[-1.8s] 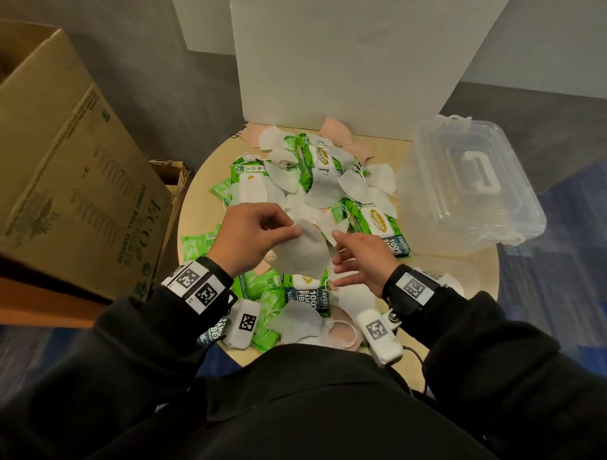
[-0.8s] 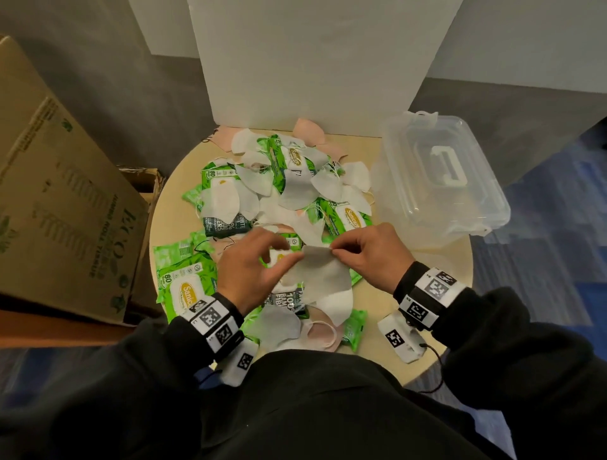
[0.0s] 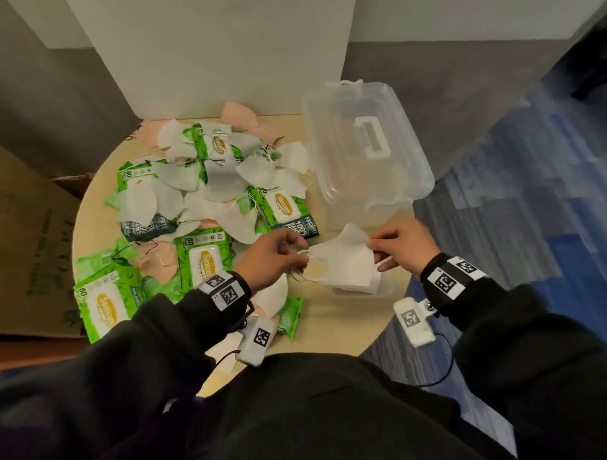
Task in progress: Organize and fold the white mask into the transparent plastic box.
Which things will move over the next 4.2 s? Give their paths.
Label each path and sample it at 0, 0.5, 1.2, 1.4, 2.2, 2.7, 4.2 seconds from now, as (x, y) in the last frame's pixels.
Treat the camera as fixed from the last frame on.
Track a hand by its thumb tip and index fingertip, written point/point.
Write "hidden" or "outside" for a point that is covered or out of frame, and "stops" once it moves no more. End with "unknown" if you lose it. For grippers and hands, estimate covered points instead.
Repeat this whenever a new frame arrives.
white face mask: (343, 260) (366, 267) (363, 269) (362, 269) (345, 276) stops
left hand: (304, 259)/(301, 251) (342, 260)/(343, 256) (343, 259)/(347, 257) (348, 262)/(348, 257) (328, 264)/(337, 256) (329, 264)/(337, 256) (328, 266)/(327, 249)
right hand: (371, 245)/(369, 244) (387, 257)/(387, 256) (385, 251)/(379, 254) (384, 255)/(380, 257) (356, 294)/(346, 252) (353, 291)/(347, 254) (366, 274)/(355, 258)

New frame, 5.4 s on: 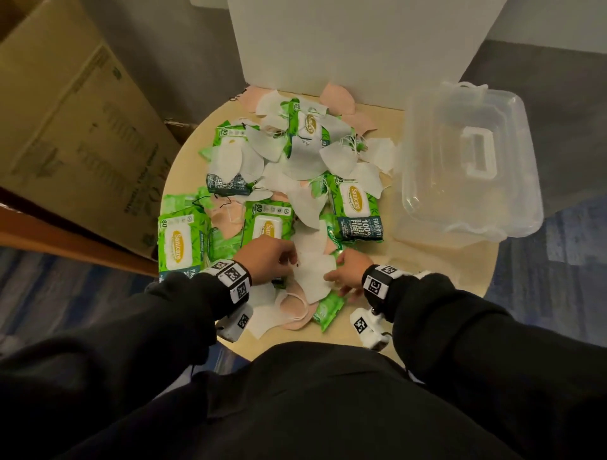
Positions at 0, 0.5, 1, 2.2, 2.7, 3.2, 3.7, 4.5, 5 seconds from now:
white face mask: (315, 278) (312, 256) (297, 240) (287, 236) (279, 240) (264, 242) (261, 245) (255, 244) (259, 208)
white face mask: (262, 295) (258, 285) (231, 192) (229, 199) (239, 241) (253, 241) (252, 243) (246, 243) (248, 207)
left hand: (291, 269)/(292, 263) (264, 275)/(272, 273) (229, 183)/(234, 185) (225, 186)/(232, 184) (257, 215)/(255, 209) (256, 220)/(261, 200) (251, 222)/(251, 220) (246, 221)/(244, 218) (241, 195)/(242, 193)
right hand: (326, 278)/(337, 270) (327, 253)/(328, 252) (307, 225)/(315, 223) (294, 221)/(296, 215) (272, 218)/(270, 220) (273, 225)/(268, 224) (275, 229)/(274, 233) (272, 239)/(271, 237) (284, 205)/(283, 225)

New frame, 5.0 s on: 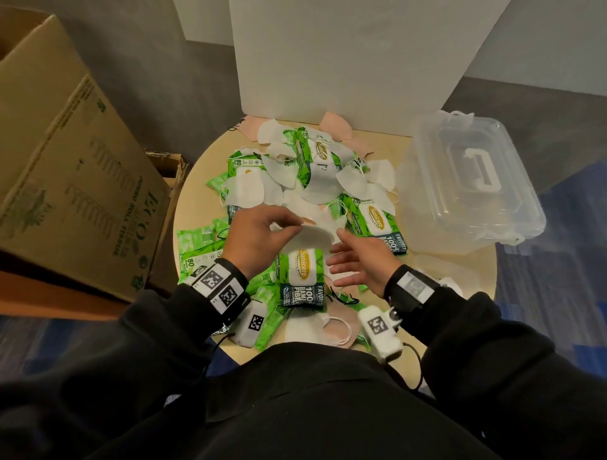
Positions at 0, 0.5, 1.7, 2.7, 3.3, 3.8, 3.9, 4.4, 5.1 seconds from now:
white face mask: (313, 237) (342, 249) (468, 291) (459, 303) (457, 304) (444, 305) (443, 304) (431, 299) (425, 301)
white face mask: (310, 237) (340, 249) (466, 291) (459, 303) (457, 304) (444, 305) (443, 304) (431, 299) (425, 301)
left hand: (299, 226)/(300, 224) (342, 269)/(336, 266) (431, 274)/(429, 263) (437, 285)/(438, 282) (438, 287)/(442, 285) (426, 292)/(427, 290) (425, 293)/(426, 289) (420, 310)/(417, 277) (410, 303)/(413, 278)
right hand: (336, 231)/(330, 250) (347, 249)/(346, 237) (478, 292)/(479, 285) (474, 293)/(468, 296) (465, 296)/(463, 297) (444, 310)/(440, 301) (440, 312)/(444, 304) (432, 317)/(425, 272) (423, 318)/(419, 273)

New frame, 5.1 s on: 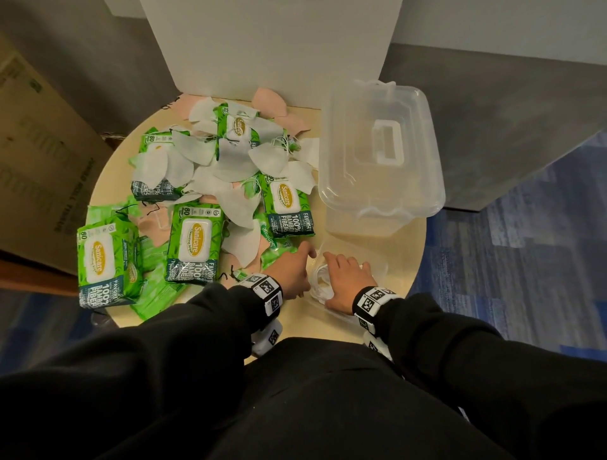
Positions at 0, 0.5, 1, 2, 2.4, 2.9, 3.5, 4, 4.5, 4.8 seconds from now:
white face mask: (322, 283) (321, 283) (325, 289) (307, 292) hidden hidden hidden hidden hidden hidden
white face mask: (322, 283) (321, 283) (325, 289) (307, 292) hidden hidden hidden hidden hidden hidden
white face mask: (184, 198) (184, 198) (184, 198) (184, 198) (177, 184) (173, 203) (176, 223) (171, 194) (174, 198) (177, 192)
white face mask: (239, 206) (239, 206) (239, 206) (239, 206) (230, 197) (230, 230) (228, 228) (216, 221) (206, 218) (205, 219)
left hand: (305, 284)/(311, 258) (305, 285)/(311, 257) (304, 283)/(307, 256) (234, 247)/(235, 241) (167, 213)/(172, 206) (171, 213)/(176, 207) (152, 227)/(151, 199) (141, 192)/(145, 190) (146, 193)/(149, 186) (147, 190)/(147, 191)
right hand: (323, 300)/(327, 255) (318, 301)/(327, 253) (331, 301)/(330, 259) (299, 258)/(294, 255) (220, 237)/(225, 227) (219, 227)/(230, 202) (222, 224)/(223, 222) (208, 215)/(210, 220) (194, 217)/(199, 215) (194, 214)/(204, 181)

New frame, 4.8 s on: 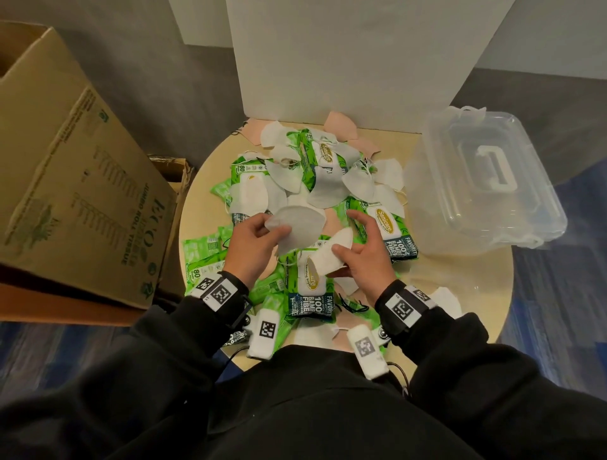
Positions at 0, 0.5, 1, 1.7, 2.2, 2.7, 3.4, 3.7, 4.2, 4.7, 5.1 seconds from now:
white face mask: (298, 227) (275, 215) (311, 239) (319, 254) (315, 259) (320, 259) (339, 268) (374, 271) (446, 299) (444, 314) (440, 315)
white face mask: (331, 252) (337, 238) (336, 260) (323, 256) (318, 260) (322, 260) (341, 268) (376, 272) (446, 299) (445, 314) (441, 315)
left hand: (284, 228)/(283, 229) (261, 212)/(262, 207) (305, 232)/(295, 233) (312, 240)/(290, 228) (310, 244)/(287, 230) (312, 252)/(311, 252) (316, 273)/(312, 273) (336, 274)/(333, 262) (421, 291)/(421, 288) (430, 303)/(428, 303) (433, 309)/(427, 304)
right hand: (335, 250)/(344, 217) (342, 237)/(341, 245) (338, 231)/(327, 233) (336, 232)/(319, 231) (324, 243)/(310, 236) (331, 242)/(316, 238) (363, 265)/(363, 260) (404, 275)/(405, 268) (471, 306)/(477, 301) (474, 315)/(478, 307) (465, 311)/(468, 307)

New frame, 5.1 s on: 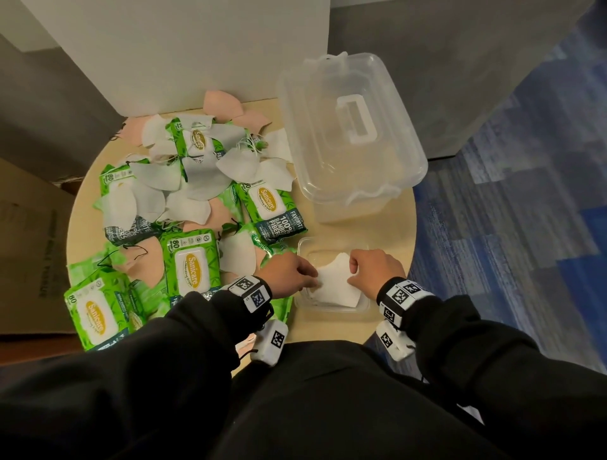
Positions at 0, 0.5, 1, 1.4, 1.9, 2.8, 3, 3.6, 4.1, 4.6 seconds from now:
white face mask: (336, 283) (328, 293) hidden hidden hidden hidden hidden hidden hidden hidden
white face mask: (336, 283) (328, 293) hidden hidden hidden hidden hidden hidden hidden hidden
white face mask: (237, 253) (237, 253) (237, 253) (237, 253) (234, 250) (211, 254) (186, 262) (182, 276) (178, 290) (177, 293)
white face mask: (209, 333) (209, 333) (209, 333) (216, 346) (208, 351) (136, 257) (145, 248) (148, 255) (180, 286) (181, 291)
pink face mask: (253, 320) (253, 320) (253, 320) (253, 320) (249, 324) (172, 287) (177, 313) (162, 333) stops
left hand: (317, 281)/(315, 276) (303, 275)/(302, 273) (204, 298)/(201, 298) (199, 335)/(205, 323) (197, 332)/(197, 329) (131, 242)/(115, 211) (153, 252)/(141, 232) (116, 234)/(119, 232) (169, 280)/(159, 274) (156, 290)/(159, 275)
right hand: (355, 275)/(355, 270) (322, 294)/(332, 286) (256, 283)/(264, 279) (247, 266)/(250, 242) (244, 248)/(250, 249) (222, 254)/(220, 246) (199, 259)/(191, 250) (200, 258)/(201, 255) (177, 260)/(176, 271) (192, 274)/(189, 265)

